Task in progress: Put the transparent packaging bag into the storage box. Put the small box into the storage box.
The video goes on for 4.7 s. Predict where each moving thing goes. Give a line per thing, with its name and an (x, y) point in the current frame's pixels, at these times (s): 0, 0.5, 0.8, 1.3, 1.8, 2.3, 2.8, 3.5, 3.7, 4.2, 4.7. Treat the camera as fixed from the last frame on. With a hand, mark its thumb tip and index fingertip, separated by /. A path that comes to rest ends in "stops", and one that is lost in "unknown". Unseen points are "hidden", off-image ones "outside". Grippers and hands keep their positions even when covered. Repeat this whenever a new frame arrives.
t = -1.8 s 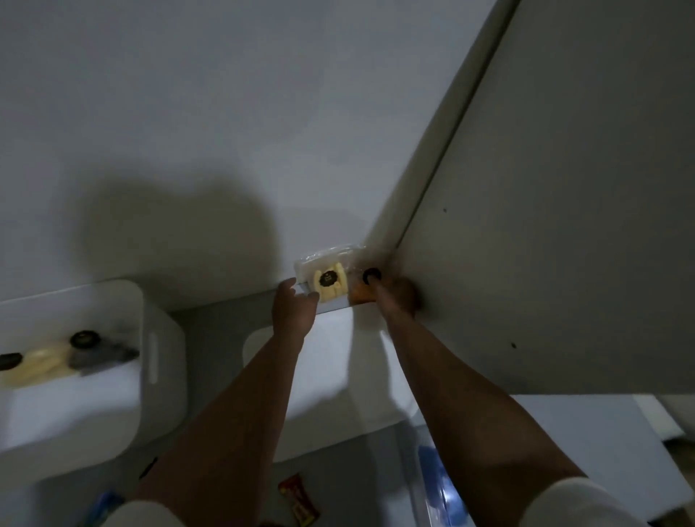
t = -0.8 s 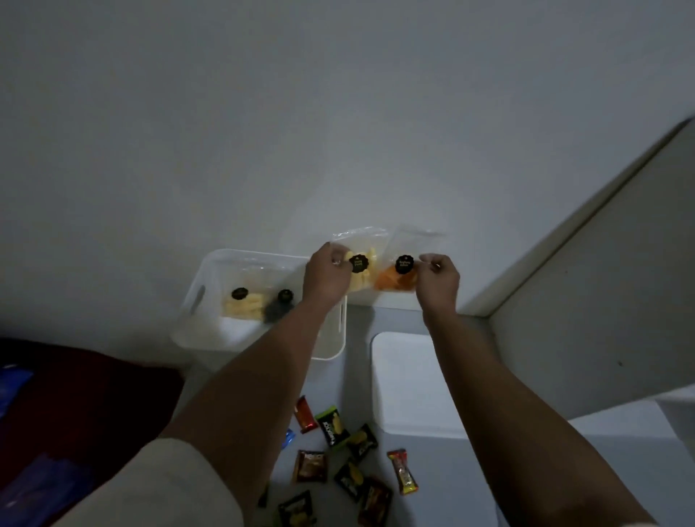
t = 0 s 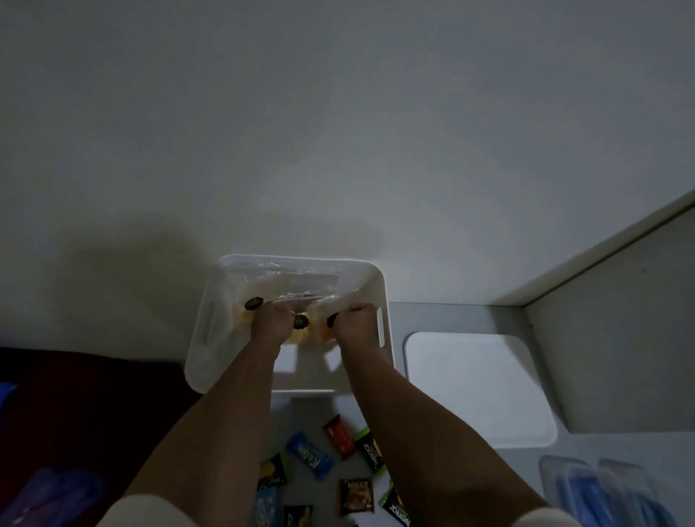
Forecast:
clear bag of yellow snacks: (299, 324) (297, 329) (305, 338) (290, 325) stops
clear bag of orange snacks: (329, 324) (331, 323) (335, 327) (348, 332) (361, 338) (361, 338) (361, 338) (361, 338) (361, 338) (361, 338) hidden
small clear box of dark blue packets: (581, 495) (581, 495) (581, 495) (581, 495) (581, 495) (581, 495) outside outside outside (522, 451) (354, 361)
small clear box of light blue packets: (641, 498) (641, 498) (641, 498) (641, 498) (641, 498) (641, 498) outside outside outside (532, 426) (357, 335)
left hand: (286, 321)/(292, 319) (306, 312)/(271, 303) (319, 318)/(294, 304) (394, 375)/(391, 360) (534, 470)/(525, 454) outside/(559, 503) outside outside outside (569, 471)/(510, 436) (346, 343)/(337, 351)
right hand: (336, 317)/(341, 315) (338, 321)/(349, 318) (366, 325)/(362, 305) (497, 407)/(484, 388) (607, 482)/(592, 463) (693, 525)/outside outside outside outside (593, 444)/(550, 407) (391, 333)/(397, 292)

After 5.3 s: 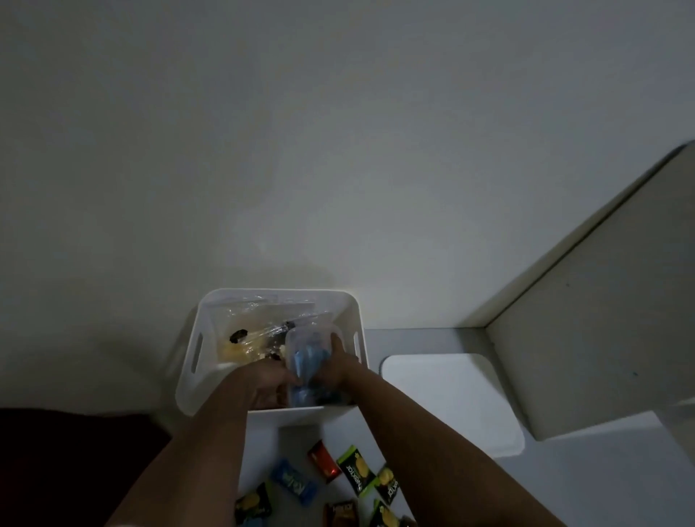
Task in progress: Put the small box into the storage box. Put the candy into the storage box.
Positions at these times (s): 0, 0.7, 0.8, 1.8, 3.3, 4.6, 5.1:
small clear box of light blue packets: (309, 359) (318, 370) stops
handful of green, blue and brown candy packets: outside outside outside outside outside outside (245, 359)
handful of green, red and brown candy packets: outside outside outside outside outside (388, 511) (295, 351)
left hand: (296, 388)/(295, 389) (299, 345)/(297, 345) (310, 359)/(312, 359) outside outside outside (259, 363)/(249, 363)
right hand: (297, 383)/(332, 331) (354, 352)/(355, 343) (389, 371)/(387, 364) outside outside (394, 521)/(401, 514) (287, 363)/(289, 374)

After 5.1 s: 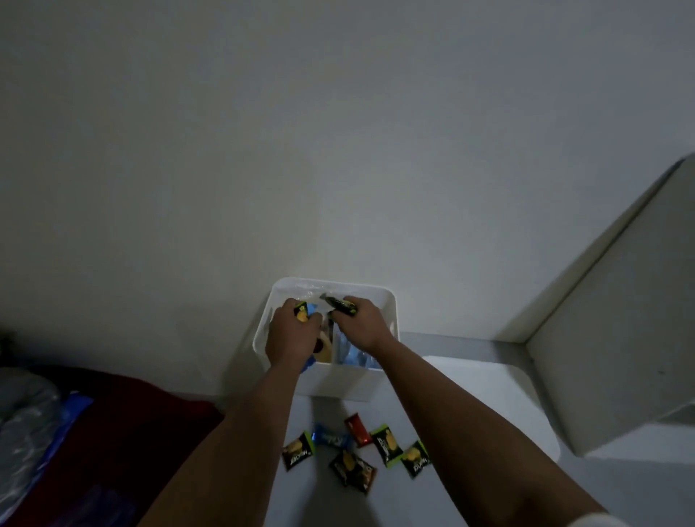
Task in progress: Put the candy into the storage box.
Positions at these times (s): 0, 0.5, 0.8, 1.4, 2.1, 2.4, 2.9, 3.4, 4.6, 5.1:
red candy packet: (357, 429) (357, 429) (357, 429) (357, 429) (357, 429) (357, 429) (357, 429) (353, 424) (376, 517) (353, 458)
blue Kalpa candy packet: (331, 438) (331, 438) (331, 438) (331, 438) (331, 438) (331, 435) (338, 460) (334, 446) outside (340, 454)
black and green candy packet: (387, 444) (387, 444) (387, 444) (387, 444) (378, 435) (376, 441) (382, 469) hidden (388, 524) (364, 461)
brown Nextar candy packet: (362, 475) (362, 475) (362, 475) (363, 466) (310, 443) (319, 455) (326, 470) (323, 468) outside (328, 469)
handful of green, blue and brown candy packets: (305, 313) (297, 348) stops
handful of green, red and brown candy packets: (341, 305) (317, 349) hidden hidden hidden hidden hidden hidden hidden hidden
left hand: (315, 314)/(308, 313) (300, 311)/(291, 304) (311, 322)/(314, 312) (364, 518)/(370, 476) (310, 447)/(310, 435) (336, 474)/(320, 442) (333, 480)/(323, 457) (318, 483)/(318, 457) outside (319, 489)/(323, 458)
right hand: (335, 315)/(336, 322) (319, 337)/(319, 327) (378, 326)/(374, 322) outside (366, 455)/(378, 438) (366, 462)/(374, 442) (372, 464)/(381, 465) (346, 433)/(360, 423) outside (343, 464)/(352, 465)

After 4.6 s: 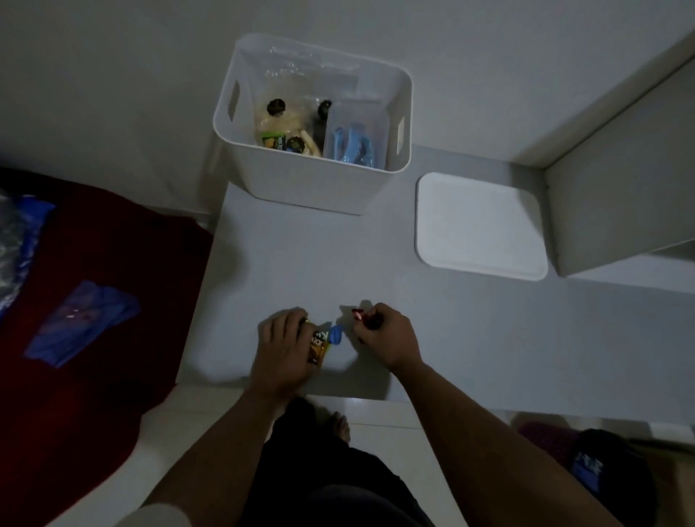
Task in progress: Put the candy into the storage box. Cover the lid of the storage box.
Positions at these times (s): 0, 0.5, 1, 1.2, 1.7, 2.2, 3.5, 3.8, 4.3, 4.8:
white storage box lid: (480, 225) (480, 225) (480, 225) (480, 225) (480, 225) (479, 227) (409, 98) (329, 99) (321, 113) (322, 116)
red candy packet: (361, 315) (342, 267) (316, 88) (295, 124) (294, 128) (294, 128) hidden hidden hidden hidden
blue Kalpa candy packet: (332, 335) (329, 262) hidden hidden hidden hidden hidden hidden hidden hidden
black and green candy packet: (374, 321) (355, 269) hidden hidden hidden hidden hidden hidden hidden hidden
brown Nextar candy packet: (317, 348) (313, 268) hidden hidden hidden hidden hidden hidden hidden hidden
left hand: (310, 353)/(306, 334) (307, 290)/(310, 263) (283, 89)/(264, 82) (288, 96)/(267, 81) (461, 140)/(458, 132) (461, 235)/(432, 220) (319, 57)/(326, 32) (226, 79)/(240, 65) (220, 91)/(226, 81) (224, 92)/(224, 82)
right hand: (354, 324)/(365, 329) (332, 269)/(343, 270) (302, 67)/(299, 85) (310, 81)/(316, 88) (491, 160)/(485, 159) (534, 238)/(547, 240) (507, 141)/(497, 142) (426, 115)/(422, 105) (407, 129)/(407, 118) (406, 118)/(406, 117)

